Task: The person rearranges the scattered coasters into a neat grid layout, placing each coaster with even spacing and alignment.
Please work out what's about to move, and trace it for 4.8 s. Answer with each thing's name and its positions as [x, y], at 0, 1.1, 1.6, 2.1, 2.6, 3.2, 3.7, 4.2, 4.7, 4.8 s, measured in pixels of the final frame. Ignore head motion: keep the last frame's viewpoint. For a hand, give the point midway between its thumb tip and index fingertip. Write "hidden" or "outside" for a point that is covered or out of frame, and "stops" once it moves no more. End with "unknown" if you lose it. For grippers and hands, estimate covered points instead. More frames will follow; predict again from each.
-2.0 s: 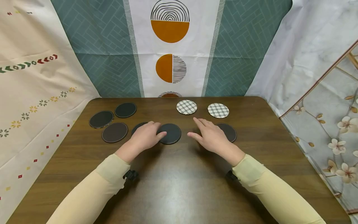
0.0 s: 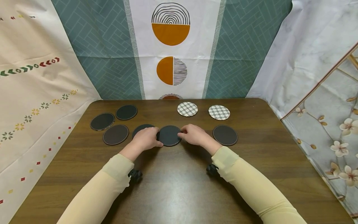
black round coaster: [170, 136] [169, 135] [179, 134] [188, 132] [189, 134] stops
left hand: [159, 140] [162, 135] [171, 133] [179, 132] [180, 135] [180, 136] [180, 136] [180, 136] [177, 122] [177, 119]
right hand: [178, 132] [177, 131] [188, 129] [197, 127] [197, 128] [197, 129] [197, 129] [197, 129] [198, 121] [198, 118]

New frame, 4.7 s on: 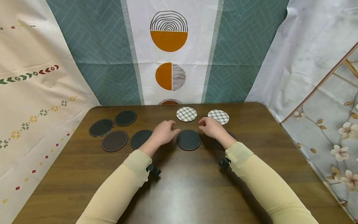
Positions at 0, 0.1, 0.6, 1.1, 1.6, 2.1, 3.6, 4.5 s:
left hand: [176, 127] [176, 124] [177, 118] [175, 118] [175, 118] [175, 118] [176, 120] [176, 123]
right hand: [197, 125] [197, 123] [196, 116] [195, 114] [195, 115] [194, 115] [195, 118] [195, 121]

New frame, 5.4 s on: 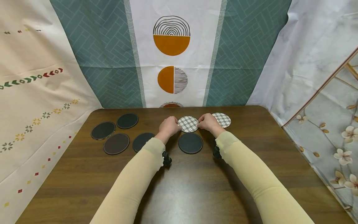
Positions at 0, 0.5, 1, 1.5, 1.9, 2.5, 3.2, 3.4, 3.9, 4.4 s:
left hand: [177, 127] [177, 127] [178, 123] [183, 122] [193, 125] [207, 134] [216, 142] [216, 143] stops
right hand: [196, 124] [196, 124] [202, 124] [211, 127] [219, 130] [230, 135] [237, 141] stops

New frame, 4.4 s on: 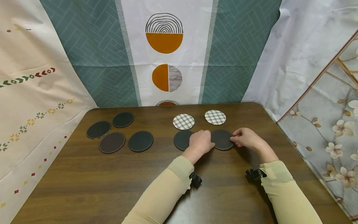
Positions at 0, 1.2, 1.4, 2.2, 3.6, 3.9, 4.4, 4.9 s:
dark brown round coaster: [222, 139] [211, 134] [211, 136] [210, 139] stops
left hand: [210, 142] [198, 136] [198, 137] [198, 139] [199, 124] [200, 118] stops
right hand: [231, 138] [219, 131] [218, 132] [218, 136] [224, 124] [226, 120] [225, 118] [224, 117]

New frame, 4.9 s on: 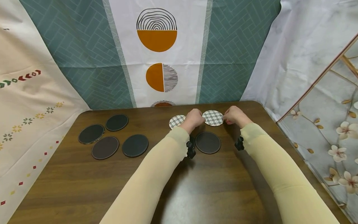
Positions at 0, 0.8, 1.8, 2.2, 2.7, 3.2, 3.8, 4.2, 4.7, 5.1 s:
white plaid coaster: [213, 118] [213, 118] [204, 119] [203, 121] stops
left hand: [198, 119] [201, 120] [192, 119] [192, 121] [189, 124] [191, 124] [191, 122] [190, 125] [188, 120] [176, 119]
right hand: [223, 117] [221, 119] [213, 119] [212, 122] [211, 123] [211, 123] [211, 123] [211, 123] [211, 122] [202, 122]

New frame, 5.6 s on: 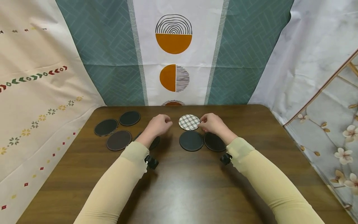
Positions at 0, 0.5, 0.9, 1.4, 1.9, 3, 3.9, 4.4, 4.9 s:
black round coaster: [147, 141] [147, 141] [147, 141] [147, 141] [147, 139] [147, 139] [147, 137] [148, 133] [158, 130]
left hand: [169, 121] [151, 125] [142, 128] [137, 130] [136, 133] [135, 138] [136, 133] [138, 130] [147, 130]
right hand: [198, 123] [183, 128] [172, 132] [162, 136] [156, 139] [156, 140] [155, 139] [158, 134] [168, 128]

